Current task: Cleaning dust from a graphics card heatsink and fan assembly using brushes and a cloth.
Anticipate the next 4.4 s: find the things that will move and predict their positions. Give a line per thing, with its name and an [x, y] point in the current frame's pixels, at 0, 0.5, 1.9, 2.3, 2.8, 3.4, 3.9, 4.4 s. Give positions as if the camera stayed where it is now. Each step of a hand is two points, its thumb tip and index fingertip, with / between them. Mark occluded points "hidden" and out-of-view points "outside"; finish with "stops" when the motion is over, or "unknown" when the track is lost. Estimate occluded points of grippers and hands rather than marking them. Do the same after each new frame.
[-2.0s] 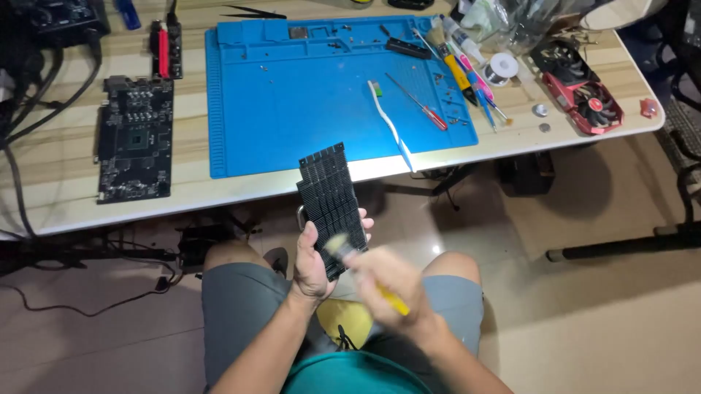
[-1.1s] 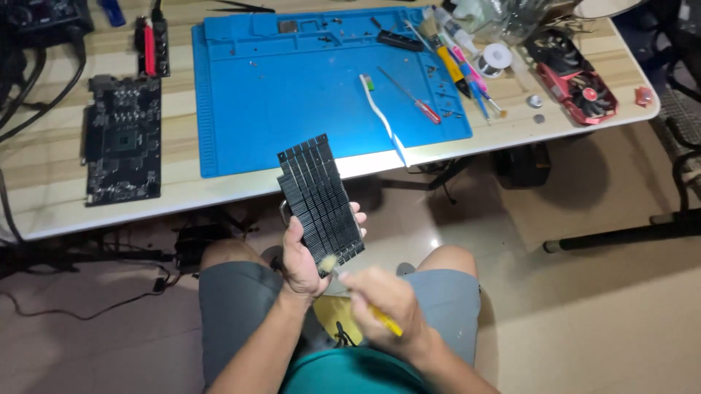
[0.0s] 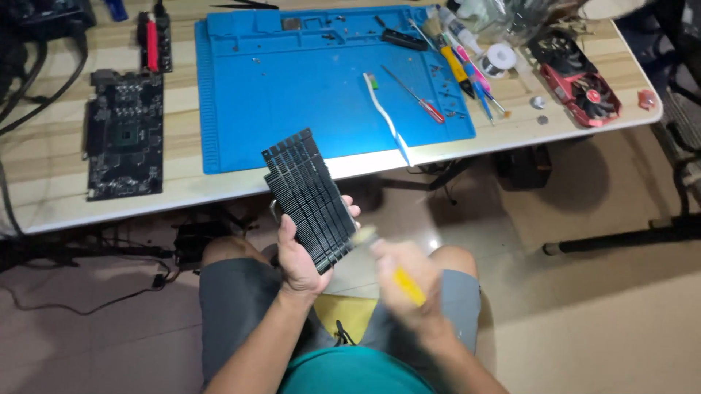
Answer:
black finned heatsink: [310, 200] [306, 202] [314, 207] [332, 223] [340, 226] [342, 246] [347, 251] [341, 249]
yellow-handled paintbrush: [392, 268] [387, 280] [380, 289] [389, 281] [375, 278] [389, 255] [395, 259] [431, 231]
left hand: [288, 217]/[333, 192] [280, 218]/[330, 192] [287, 226]/[338, 199] [296, 240]/[355, 221] [312, 252]/[356, 233] [316, 256]/[348, 239] [324, 255]/[361, 246] [311, 251]/[365, 254]
right hand: [390, 257]/[378, 247] [385, 267]/[371, 264] [381, 284]/[363, 282] [383, 273]/[373, 260] [364, 277]/[356, 267] [377, 250]/[375, 253] [381, 253]/[376, 247] [424, 223]/[419, 215]

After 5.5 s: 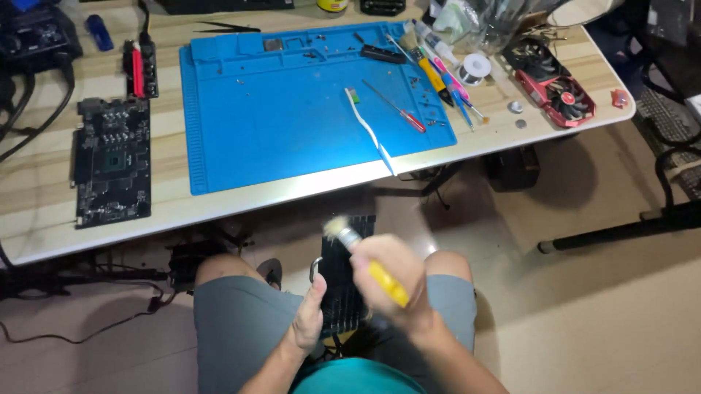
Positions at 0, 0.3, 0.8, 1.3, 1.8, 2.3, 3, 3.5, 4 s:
black finned heatsink: [341, 276] [342, 276] [332, 272] [326, 269] [317, 252] [318, 243] [316, 242] [300, 245] [288, 247]
yellow-handled paintbrush: [369, 264] [376, 267] [407, 257] [396, 267] [397, 270] [349, 309] [349, 319] [415, 247] [394, 106]
left hand: [317, 276]/[351, 265] [317, 275]/[348, 262] [306, 274]/[350, 269] [295, 267]/[348, 265] [280, 266]/[340, 246] [281, 272]/[338, 240] [283, 270]/[338, 239] [267, 269]/[320, 238] [246, 271]/[302, 230]
right hand: [361, 259]/[357, 256] [363, 266]/[362, 257] [402, 254]/[396, 250] [389, 266]/[386, 259] [394, 267]/[388, 258] [349, 314]/[339, 302] [341, 321]/[331, 313] [411, 246]/[401, 236] [373, 140]/[389, 120]

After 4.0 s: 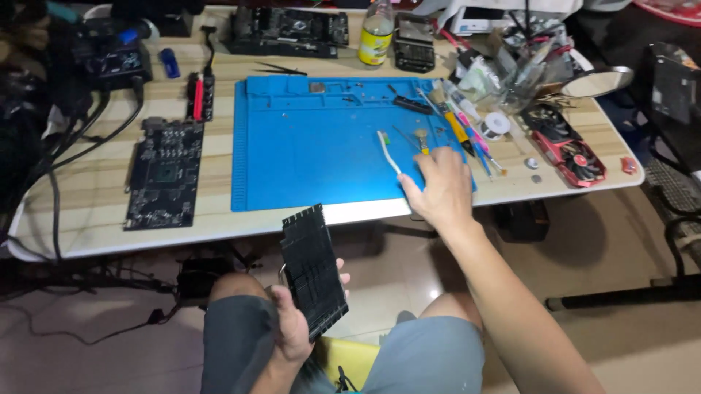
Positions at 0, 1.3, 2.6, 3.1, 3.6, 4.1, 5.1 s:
black finned heatsink: [313, 271] [320, 243] [326, 250] [318, 244] [327, 246] [333, 253] [348, 267]
white and blue toothbrush: [396, 169] [387, 289] [418, 274] [406, 298] [383, 298] [393, 295] [387, 292]
left hand: [273, 289]/[326, 257] [286, 265]/[339, 233] [275, 267]/[347, 239] [268, 261]/[339, 229] [284, 265]/[330, 233] [289, 264]/[348, 243] [309, 276]/[364, 261]
right hand: [401, 179]/[417, 163] [393, 291]/[384, 293] [426, 277]/[413, 272] [411, 302]/[405, 302] [384, 302]/[388, 299] [402, 302]/[399, 308] [392, 296]/[392, 294]

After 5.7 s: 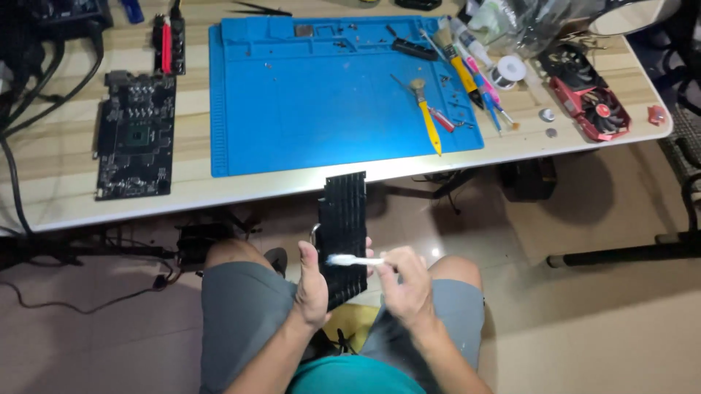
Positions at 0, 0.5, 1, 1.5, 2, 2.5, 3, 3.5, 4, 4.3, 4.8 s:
black finned heatsink: [342, 240] [341, 244] [354, 259] [349, 265] [353, 279] [345, 276] [378, 269] [367, 279] [326, 240] [321, 224] [305, 172]
white and blue toothbrush: [377, 262] [398, 253] [397, 248] [414, 241] [402, 246] [431, 244] [435, 240] [414, 231] [406, 240] [400, 234] [398, 211]
left hand: [302, 244]/[361, 233] [302, 245]/[360, 245] [314, 255]/[372, 251] [310, 260]/[365, 257] [314, 267]/[374, 275] [316, 272]/[325, 267] [395, 307]/[355, 241] [356, 271]/[362, 257] [319, 242]/[316, 227] [302, 208]/[305, 223] [292, 163]/[298, 159]
right hand: [381, 264]/[382, 269] [406, 260]/[407, 252] [399, 250]/[396, 246] [422, 245]/[419, 244] [403, 248]/[402, 246] [436, 254]/[435, 251] [398, 262]/[394, 251] [384, 257]/[378, 242] [395, 248]/[381, 243] [381, 247]/[377, 244] [394, 227]/[382, 209]

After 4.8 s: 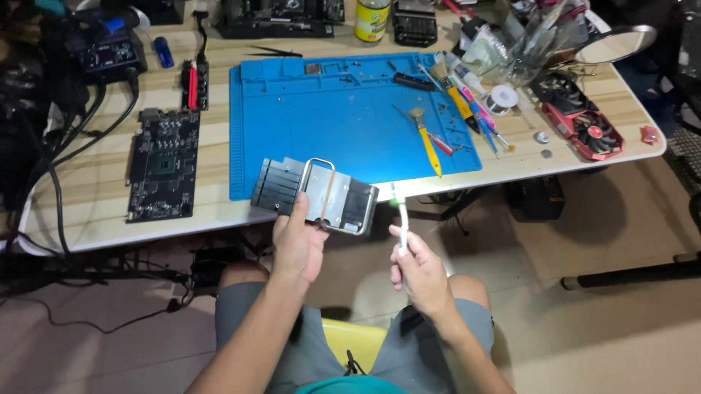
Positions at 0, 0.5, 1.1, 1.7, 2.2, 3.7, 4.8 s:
black finned heatsink: [315, 197] [325, 224] [333, 225] [361, 250] [375, 296] [360, 315] [350, 324]
white and blue toothbrush: [404, 233] [370, 223] [383, 245] [427, 215] [416, 232] [430, 265] [409, 263]
left hand: [304, 189]/[309, 185] [321, 232]/[326, 210] [329, 233]/[338, 218] [356, 261]/[375, 249] [362, 282]/[357, 252] [344, 292]/[395, 303] [329, 303]/[386, 321]
right hand: [401, 249]/[389, 232] [383, 258]/[374, 222] [406, 288]/[388, 250] [412, 247]/[410, 238] [411, 266]/[404, 256] [439, 268]/[433, 264] [427, 260]/[417, 252]

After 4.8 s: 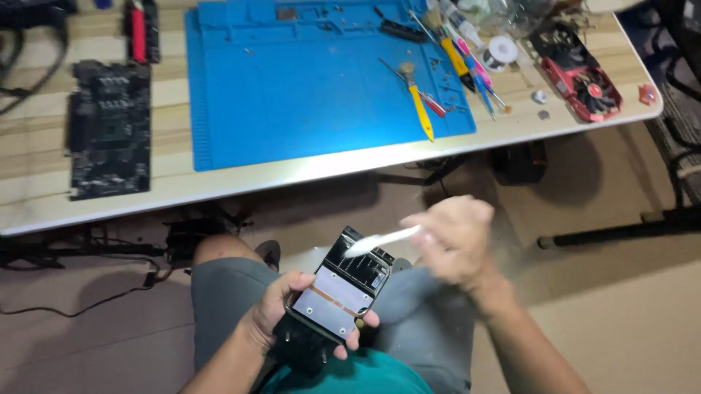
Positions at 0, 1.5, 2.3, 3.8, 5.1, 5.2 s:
black finned heatsink: [334, 301] [330, 293] [317, 284] [337, 287] [338, 278] [334, 278]
white and blue toothbrush: [396, 235] [412, 256] [437, 266] [443, 227] [375, 253] [401, 253]
left hand: [312, 280]/[372, 295] [306, 275]/[370, 278] [287, 264]/[354, 272] [316, 259]/[375, 266] [315, 256]/[368, 254] [312, 258]/[365, 260]
right hand: [415, 232]/[405, 224] [432, 274]/[421, 253] [456, 285]/[447, 268] [471, 226]/[451, 216] [399, 268]/[386, 250] [416, 261]/[410, 250]

